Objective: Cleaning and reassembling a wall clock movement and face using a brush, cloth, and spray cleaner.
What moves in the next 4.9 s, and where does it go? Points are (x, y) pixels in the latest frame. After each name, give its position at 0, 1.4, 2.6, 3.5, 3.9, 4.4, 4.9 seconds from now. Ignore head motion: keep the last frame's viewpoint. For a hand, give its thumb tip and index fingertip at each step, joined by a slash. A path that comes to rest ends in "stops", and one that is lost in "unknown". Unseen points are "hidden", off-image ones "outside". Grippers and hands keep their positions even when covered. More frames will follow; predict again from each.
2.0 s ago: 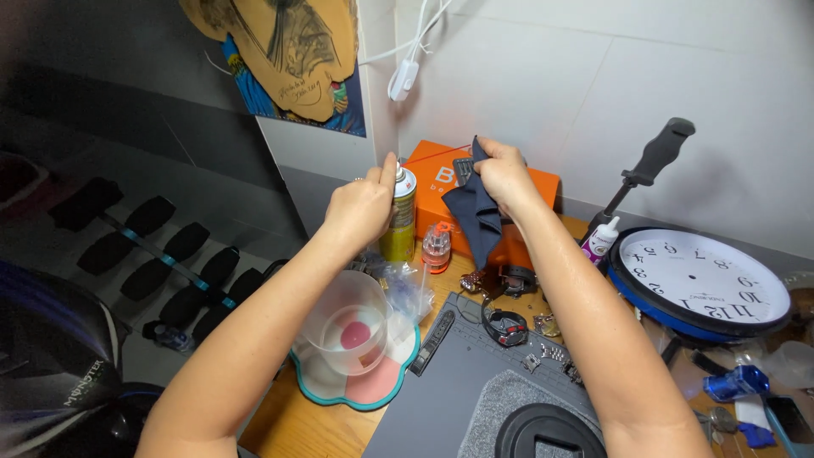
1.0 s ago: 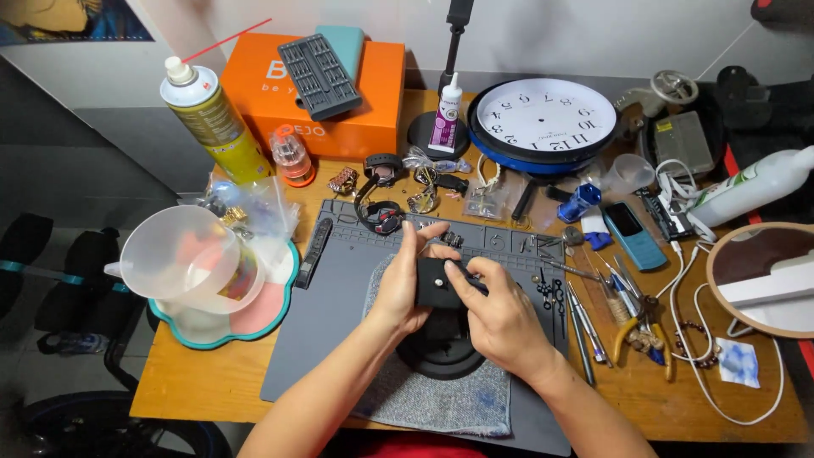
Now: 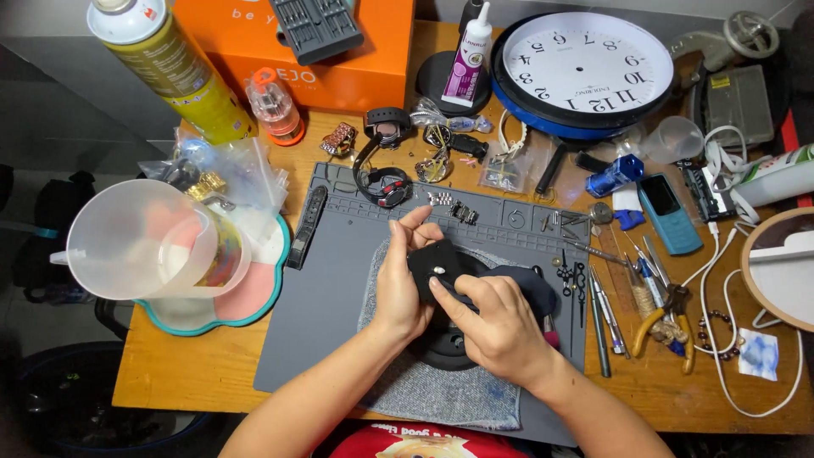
yellow spray can with red straw: (172, 70) (172, 70) hidden (645, 420) (615, 408) (603, 395) (584, 381)
dark navy cloth: (527, 290) (661, 290) hidden (699, 315) stops
black square clock movement: (436, 270) (404, 259) (424, 234) (476, 290) (461, 268) (446, 277) (440, 278)
left hand: (392, 223)/(429, 210) (378, 199)/(411, 211) (401, 217)/(414, 204) (465, 268)/(491, 269) (450, 260)/(467, 236) (440, 250)/(466, 242) (434, 236)/(467, 255)
right hand: (468, 306)/(437, 282) (646, 279)/(671, 228) unknown

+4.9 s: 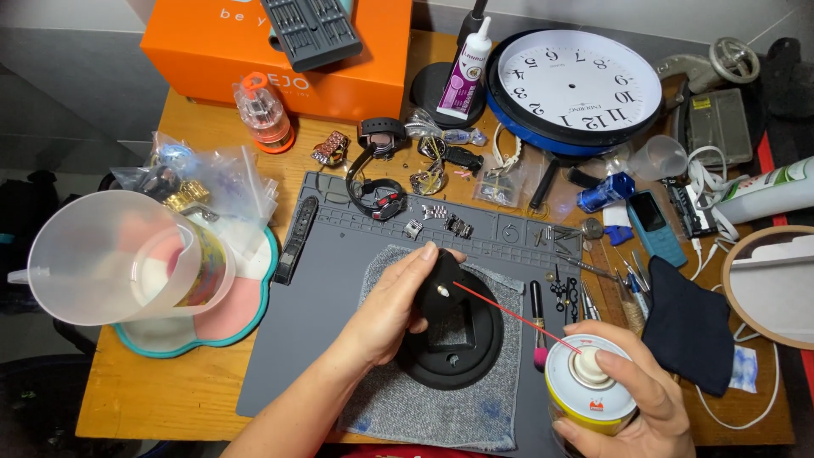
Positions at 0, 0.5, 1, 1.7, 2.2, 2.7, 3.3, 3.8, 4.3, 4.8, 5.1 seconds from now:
yellow spray can with red straw: (588, 392) (584, 390) (580, 390) (583, 403) (576, 402) (574, 399) (577, 399) (576, 402) (575, 402) (628, 372) (658, 325)
black square clock movement: (440, 286) (435, 285) (435, 286) (436, 288) (433, 284) (432, 283) (433, 284) (434, 286) (434, 286) (447, 270) (463, 242)
left hand: (435, 244)/(467, 263) (430, 244)/(457, 265) (429, 245)/(457, 265) (429, 240)/(465, 269) (426, 237)/(457, 267) (426, 237)/(459, 266) (426, 236)/(457, 266) (431, 240)/(462, 270) (430, 240)/(462, 270) (449, 260)/(441, 258) (451, 209)/(471, 202)
right hand: (557, 419)/(594, 353) (552, 415)/(589, 351) (549, 415)/(582, 353) (538, 425)/(572, 364) (534, 426)/(561, 361) (532, 423)/(559, 362) (536, 422)/(563, 361) (532, 422)/(562, 369) (531, 424)/(560, 368) (617, 401)/(666, 333) (638, 343)/(690, 276)

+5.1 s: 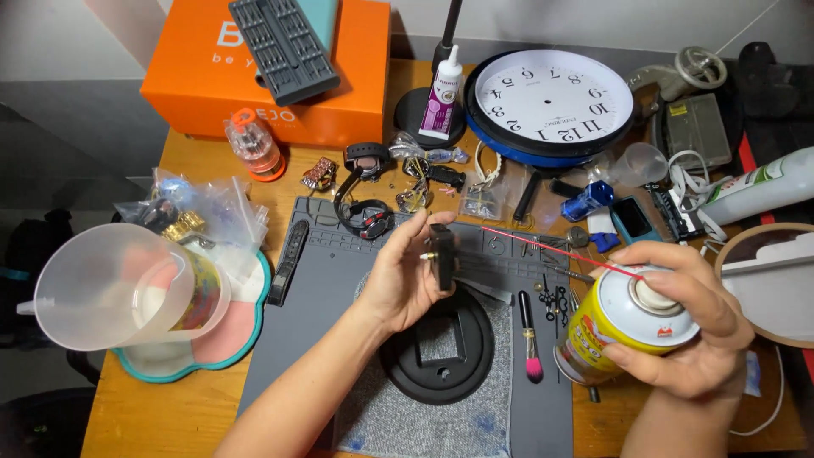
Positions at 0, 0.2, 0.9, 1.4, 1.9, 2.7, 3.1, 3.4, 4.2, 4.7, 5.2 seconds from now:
yellow spray can with red straw: (619, 327) (608, 321) (595, 313) (562, 305) (552, 304) (573, 308) (566, 308) (564, 307) (563, 304) (561, 314) (557, 314)
black square clock movement: (441, 257) (447, 247) (447, 203) (440, 210) (446, 209) (455, 211) (456, 210) (456, 210) (454, 210) (450, 208) (458, 213)
left hand: (427, 227)/(448, 219) (434, 213)/(463, 225) (420, 174)/(478, 192) (415, 178)/(464, 186) (418, 177)/(469, 184) (429, 182)/(475, 186) (430, 179)/(473, 184) (429, 178)/(474, 185) (425, 178)/(472, 185) (423, 180)/(469, 182) (428, 181)/(478, 183)
right hand: (609, 347)/(646, 279) (591, 340)/(624, 275) (559, 337)/(603, 282) (524, 325)/(557, 262) (512, 330)/(541, 284) (530, 327)/(559, 283) (526, 328)/(555, 284) (524, 326)/(553, 283) (523, 324)/(552, 280) (520, 334)/(546, 295) (520, 336)/(537, 296)

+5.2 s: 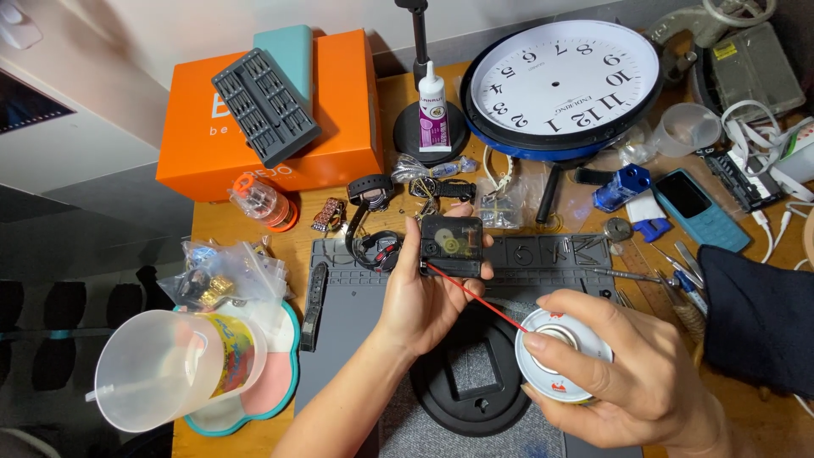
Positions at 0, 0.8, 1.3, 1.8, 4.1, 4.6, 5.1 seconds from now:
yellow spray can with red straw: (563, 358) (574, 353) (577, 352) (573, 356) (338, 124) stops
black square clock movement: (452, 246) (436, 234) (440, 236) (444, 237) (426, 321) (483, 341) (535, 329)
left hand: (412, 219)/(469, 208) (401, 219)/(444, 195) (402, 224)/(442, 196) (408, 225)/(447, 198) (392, 304)/(436, 290) (442, 308)/(493, 286) (453, 320)/(453, 301)
right hand: (528, 382)/(534, 342) (536, 379)/(549, 339) (538, 375)/(556, 336) (535, 378)/(551, 342) (349, 185)/(341, 114) (504, 408)/(498, 302) (544, 384)/(547, 288)

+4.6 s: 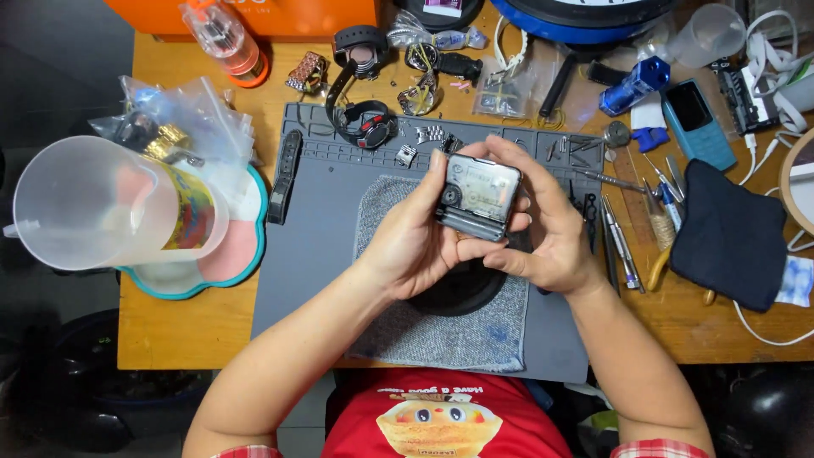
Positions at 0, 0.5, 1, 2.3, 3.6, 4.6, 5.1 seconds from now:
black square clock movement: (478, 196) (530, 196) (510, 198) (485, 216) (451, 220) (451, 232) (460, 226)
round black clock back cover: (455, 282) (455, 282) (450, 257) (377, 162) (460, 239) (449, 230) (437, 234)
left hand: (439, 157)/(495, 145) (441, 187)/(442, 172) (430, 240)/(418, 200) (393, 172)/(415, 170) (427, 193)/(430, 176) (413, 184)/(404, 181) (417, 183)/(412, 183)
right hand: (492, 259)/(502, 153) (529, 249)/(550, 154) (494, 221)/(510, 159) (481, 243)/(488, 181) (483, 214)/(476, 211) (472, 247)/(479, 181) (466, 264)/(471, 192)

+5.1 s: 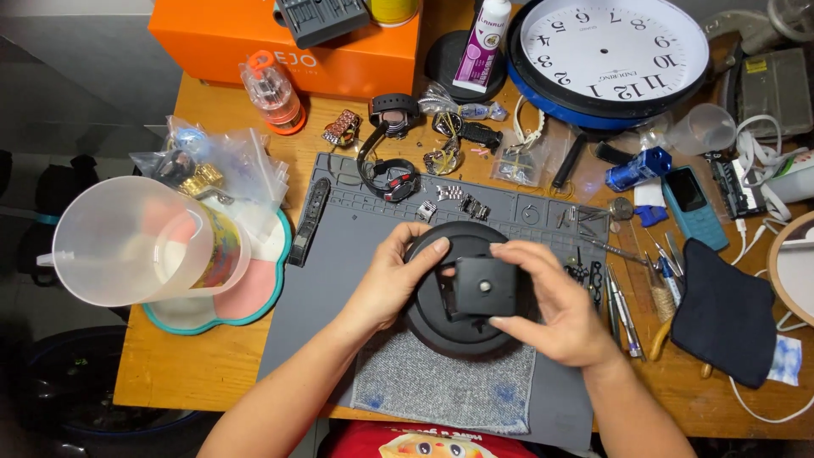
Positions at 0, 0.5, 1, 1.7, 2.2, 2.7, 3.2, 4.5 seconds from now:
black square clock movement: (485, 286) (466, 295) (461, 289) (465, 326) (462, 325) (455, 335) stops
round black clock back cover: (460, 290) (465, 294) (462, 290) (463, 325) (461, 325) (449, 338) stops
white clock face with black rim: (607, 51) (607, 51) (607, 51) (607, 51) (607, 51) (607, 51) (603, 52) (463, 218)
left hand: (446, 241)/(438, 239) (443, 240)/(439, 238) (439, 235)/(436, 237) (464, 288)/(453, 249) (476, 279)/(470, 261) (458, 265)/(460, 262) (447, 260)/(451, 256) (377, 207)/(428, 188)
right hand: (489, 323)/(499, 257) (478, 322)/(471, 266) (471, 319)/(463, 276) (498, 311)/(505, 277) (504, 311)/(513, 282) (710, 116)/(707, 140) (711, 80)/(700, 91) (618, 321)/(629, 313)

